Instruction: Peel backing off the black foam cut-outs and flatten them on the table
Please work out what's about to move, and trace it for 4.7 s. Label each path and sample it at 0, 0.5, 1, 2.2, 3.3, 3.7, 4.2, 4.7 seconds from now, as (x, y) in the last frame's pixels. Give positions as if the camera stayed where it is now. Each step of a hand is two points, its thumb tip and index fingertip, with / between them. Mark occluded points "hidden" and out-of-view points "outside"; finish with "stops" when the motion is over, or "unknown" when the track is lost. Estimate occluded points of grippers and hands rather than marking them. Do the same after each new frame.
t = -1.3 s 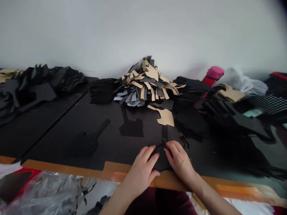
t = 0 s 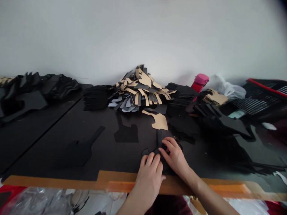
dark foam cut-out: (158, 152) (160, 154) (160, 153) (160, 157) (161, 173) (164, 181) (166, 190) (168, 182)
left hand: (164, 176)/(162, 163) (163, 175)/(163, 163) (163, 175)/(163, 163) (163, 175)/(163, 165) (158, 171)/(145, 149) (157, 171)/(149, 165) (155, 176)/(153, 173) (165, 191)/(160, 172)
right hand: (162, 148)/(161, 143) (161, 135)/(161, 135) (161, 135)/(161, 136) (161, 131)/(161, 131) unknown

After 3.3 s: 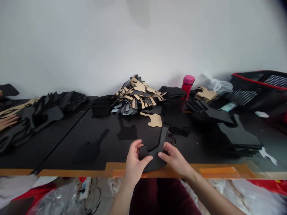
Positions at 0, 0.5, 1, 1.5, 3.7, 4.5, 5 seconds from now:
dark foam cut-out: (154, 158) (156, 162) (157, 167) (159, 161) hidden (215, 114) (215, 114)
black fabric cut-out: (127, 132) (127, 132) (127, 132) (127, 132) (127, 133) (136, 144) (143, 147)
dark foam cut-out: (155, 120) (155, 120) (155, 120) (155, 120) (155, 120) (154, 119) (159, 129)
left hand: (151, 156)/(141, 141) (149, 155)/(144, 153) (146, 158)/(147, 158) (154, 167)/(153, 157) (128, 138)/(125, 132) (132, 150)/(131, 146) (138, 157)/(140, 155)

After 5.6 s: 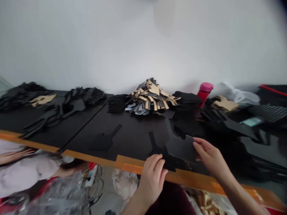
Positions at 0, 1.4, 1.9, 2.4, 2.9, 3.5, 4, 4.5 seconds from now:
black fabric cut-out: (161, 157) (159, 141) (155, 124) stops
black fabric cut-out: (102, 142) (102, 142) (102, 142) (137, 151) (143, 152) stops
dark foam cut-out: (181, 148) (185, 163) (187, 165) (180, 158) (171, 147) (170, 145) (171, 149) (173, 150)
left hand: (164, 171)/(166, 163) (168, 142)/(162, 131) (166, 146)/(165, 135) (143, 151)/(142, 139) (169, 158)/(173, 156) (173, 166)/(176, 152) (172, 164)/(176, 155) (173, 162)/(177, 155)
right hand: (191, 144)/(189, 139) (198, 158)/(195, 157) (199, 158)/(195, 157) (193, 152)/(191, 152) (182, 152)/(177, 149) (177, 156)/(176, 158) (178, 155)/(176, 157) (179, 154)/(177, 157)

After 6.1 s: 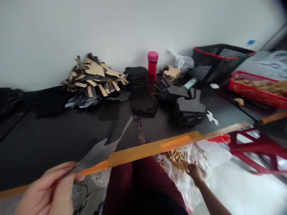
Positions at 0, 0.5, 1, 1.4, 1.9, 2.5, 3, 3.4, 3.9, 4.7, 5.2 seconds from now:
black fabric cut-out: (109, 111) (109, 111) (109, 111) (109, 111) (109, 111) (109, 111) (109, 111) (109, 111) (109, 120) (109, 139) (104, 141)
black fabric cut-out: (94, 146) (94, 146) (94, 146) (94, 146) (102, 150) (104, 150) (95, 155) (55, 161) stops
dark foam cut-out: (96, 155) (94, 164) (74, 181) (101, 168) (125, 142) (134, 139) (134, 139) (135, 139) (134, 140) (130, 145) (110, 140)

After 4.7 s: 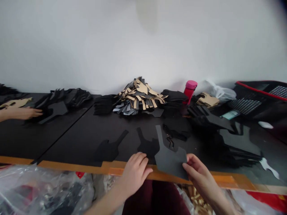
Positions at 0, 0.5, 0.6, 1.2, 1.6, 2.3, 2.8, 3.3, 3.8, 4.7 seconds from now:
dark foam cut-out: (171, 162) (152, 150) (151, 149) (150, 146) (150, 145) (150, 146) (149, 147) stops
left hand: (147, 165)/(148, 160) (142, 153)/(143, 150) (141, 151)/(144, 148) (142, 149)/(145, 145) (142, 148)/(145, 145) (142, 148)/(145, 145) (141, 149)/(144, 145) stops
right hand: (184, 163)/(186, 165) (161, 151)/(165, 145) (161, 150)/(162, 146) (160, 146)/(155, 145) (159, 146)/(155, 145) (159, 146)/(155, 145) (158, 147)/(155, 146) (157, 148)/(156, 146) (157, 148)/(156, 147) (153, 143)/(153, 137)

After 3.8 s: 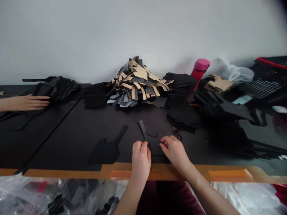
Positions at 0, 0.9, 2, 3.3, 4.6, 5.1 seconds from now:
black fabric cut-out: (105, 151) (105, 151) (105, 151) (105, 151) (105, 151) (115, 152)
dark foam cut-out: (154, 144) (154, 146) (153, 144) (165, 165) (224, 109) (236, 109)
left hand: (146, 147)/(148, 143) (145, 149)/(148, 141) (144, 149)/(147, 140) (157, 158)/(153, 152) (130, 159)/(130, 152) (114, 160)/(110, 149)
right hand: (162, 144)/(161, 142) (158, 139)/(158, 132) (141, 124)/(141, 121) (159, 126)/(154, 136) (213, 111)/(212, 104) (179, 121)/(178, 114)

